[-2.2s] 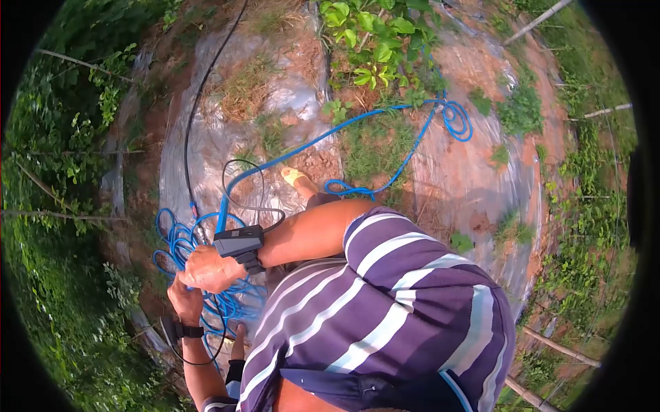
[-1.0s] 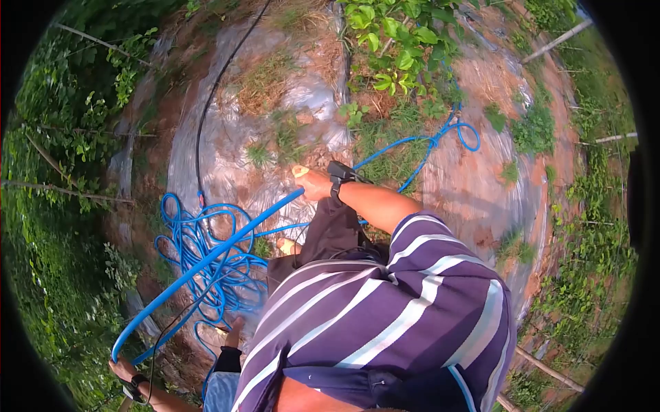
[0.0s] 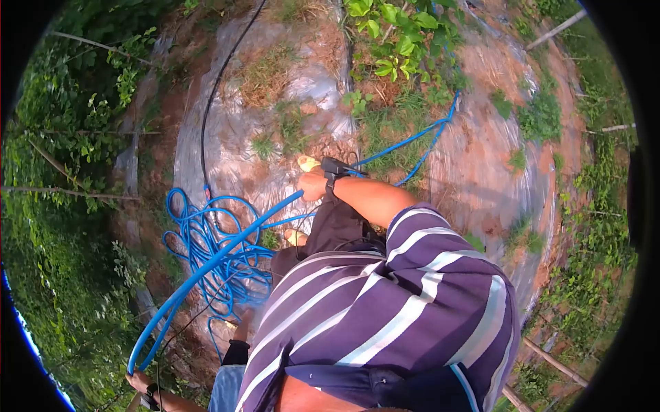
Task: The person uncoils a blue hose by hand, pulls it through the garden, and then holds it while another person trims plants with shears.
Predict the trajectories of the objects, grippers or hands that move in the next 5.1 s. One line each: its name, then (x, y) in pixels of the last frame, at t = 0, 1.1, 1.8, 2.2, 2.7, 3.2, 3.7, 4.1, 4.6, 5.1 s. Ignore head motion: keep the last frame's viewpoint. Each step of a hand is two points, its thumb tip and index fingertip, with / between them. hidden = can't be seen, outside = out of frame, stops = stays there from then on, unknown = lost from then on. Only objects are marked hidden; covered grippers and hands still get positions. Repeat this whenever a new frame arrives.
blue hose: (214, 257) (212, 271) (187, 289) (177, 293) (167, 288) (185, 283) (223, 269) stops
left hand: (131, 363)/(127, 368) (192, 334)/(189, 336) (217, 312)/(212, 312) (214, 261)/(209, 258) (189, 210)/(185, 217) (186, 232)/(184, 237) (199, 252)/(205, 255) (231, 251)/(233, 251) (188, 271)/(190, 270) (152, 258)/(154, 258)
right hand: (304, 196)/(305, 195) (318, 197)/(316, 192) (280, 219)/(282, 215) (226, 217)/(223, 213) (175, 183)/(175, 185) (187, 101)/(188, 100) (174, 142)/(177, 141) (164, 143)/(167, 142) (120, 187)/(123, 187) (111, 204)/(113, 203)

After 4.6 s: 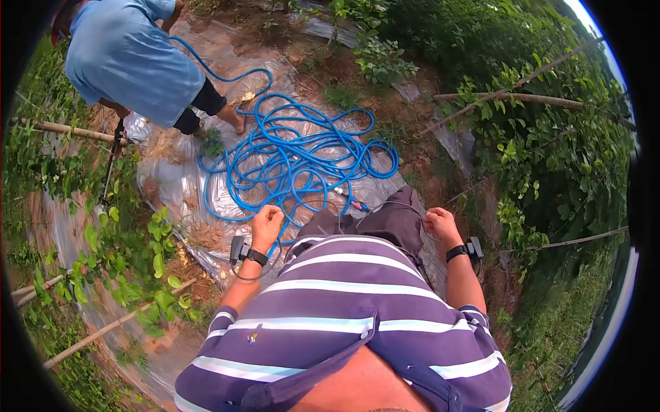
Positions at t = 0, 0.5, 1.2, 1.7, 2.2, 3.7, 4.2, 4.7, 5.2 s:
left hand: (281, 212)/(281, 212) (337, 166)/(336, 166) (376, 140)/(375, 141) (326, 82)/(327, 85) (292, 53)/(291, 56) (352, 71)/(353, 74) (358, 65)/(358, 69) stops
right hand: (428, 214)/(426, 214) (439, 148)/(438, 150) (446, 117)/(445, 120) (379, 48)/(379, 51) (346, 22)/(346, 24) (354, 31)/(356, 30) (350, 32)/(353, 32) (359, 41)/(360, 40) (356, 41)/(359, 42)

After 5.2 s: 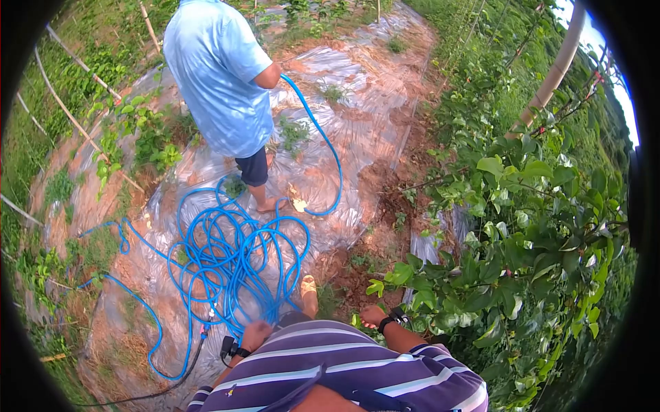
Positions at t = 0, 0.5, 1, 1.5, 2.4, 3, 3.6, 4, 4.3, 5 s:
right hand: (359, 313)/(359, 317) (362, 320)/(363, 322) (360, 318)/(360, 323) (358, 318)/(358, 323) (359, 321)/(359, 326) (361, 325)/(361, 326) (359, 321)/(361, 325) (362, 316)/(361, 317) (384, 239)/(384, 241) (410, 200)/(413, 195)

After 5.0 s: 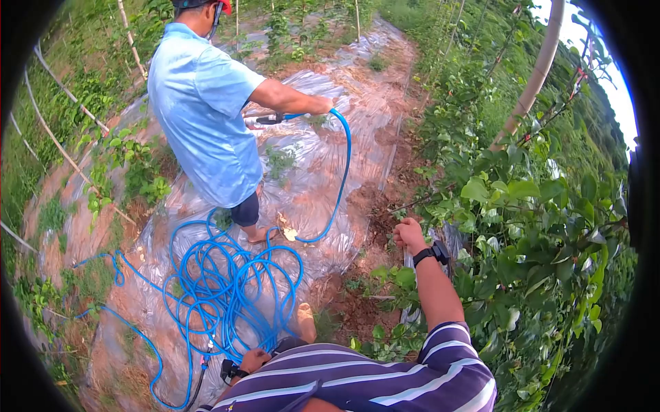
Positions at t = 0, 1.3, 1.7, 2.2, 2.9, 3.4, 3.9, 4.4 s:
right hand: (398, 227)/(400, 220) (407, 226)/(409, 221) (430, 149)/(438, 138) (413, 147)/(421, 138) (340, 236)/(338, 235) (219, 298)/(209, 289) (366, 319)/(368, 320) (351, 323)/(355, 324)

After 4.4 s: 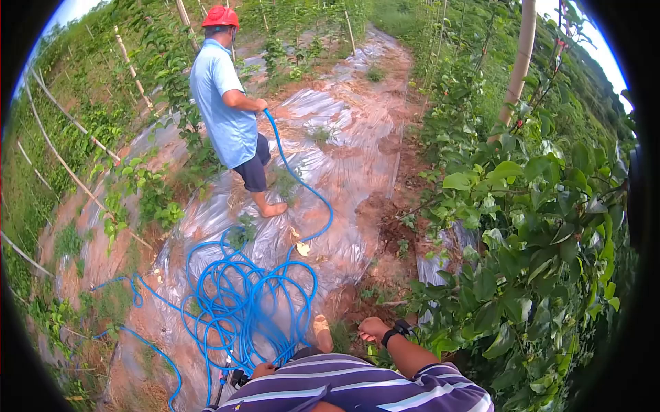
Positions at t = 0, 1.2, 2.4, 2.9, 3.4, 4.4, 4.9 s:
left hand: (277, 367)/(275, 366) (278, 363)/(276, 366) (253, 312)/(253, 317) (263, 263)/(264, 269) (258, 268)/(258, 272) (262, 297)/(263, 300) (261, 273)/(262, 277)
right hand: (360, 328)/(364, 329) (357, 325)/(359, 325) (359, 169)/(364, 161) (383, 93)/(384, 91) (301, 196)/(302, 199) (353, 94)/(358, 90) (323, 48)/(329, 44)

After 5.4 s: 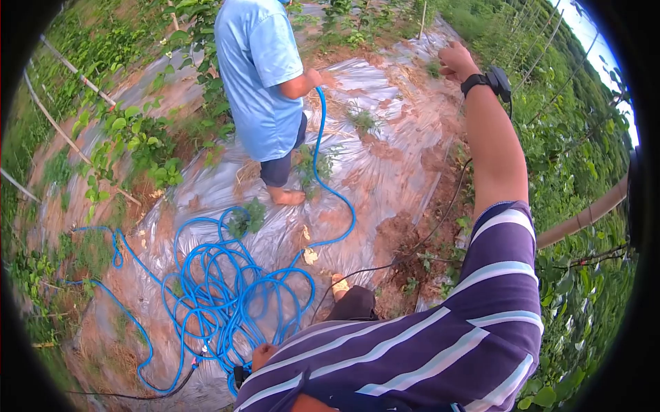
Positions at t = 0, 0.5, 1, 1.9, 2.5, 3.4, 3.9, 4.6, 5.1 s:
blue hose: (232, 301) (232, 301) (232, 301) (234, 305) (238, 300) (229, 242) (220, 271) (252, 283) (261, 271)
left hand: (274, 348)/(275, 349) (266, 341)/(264, 341) (265, 369)/(268, 372) (282, 349)/(283, 350) (276, 331)/(276, 332) (326, 254)/(321, 254) (383, 223)/(376, 221) (329, 293)/(327, 292) (307, 294)/(304, 296)
right hand: (440, 54)/(448, 45) (228, 200)/(217, 181) (289, 282)/(288, 283) (292, 263)/(294, 264) (298, 270)/(299, 270) (420, 167)/(415, 164) (393, 255)/(391, 250) (369, 218)/(364, 223) (464, 189)/(465, 186)

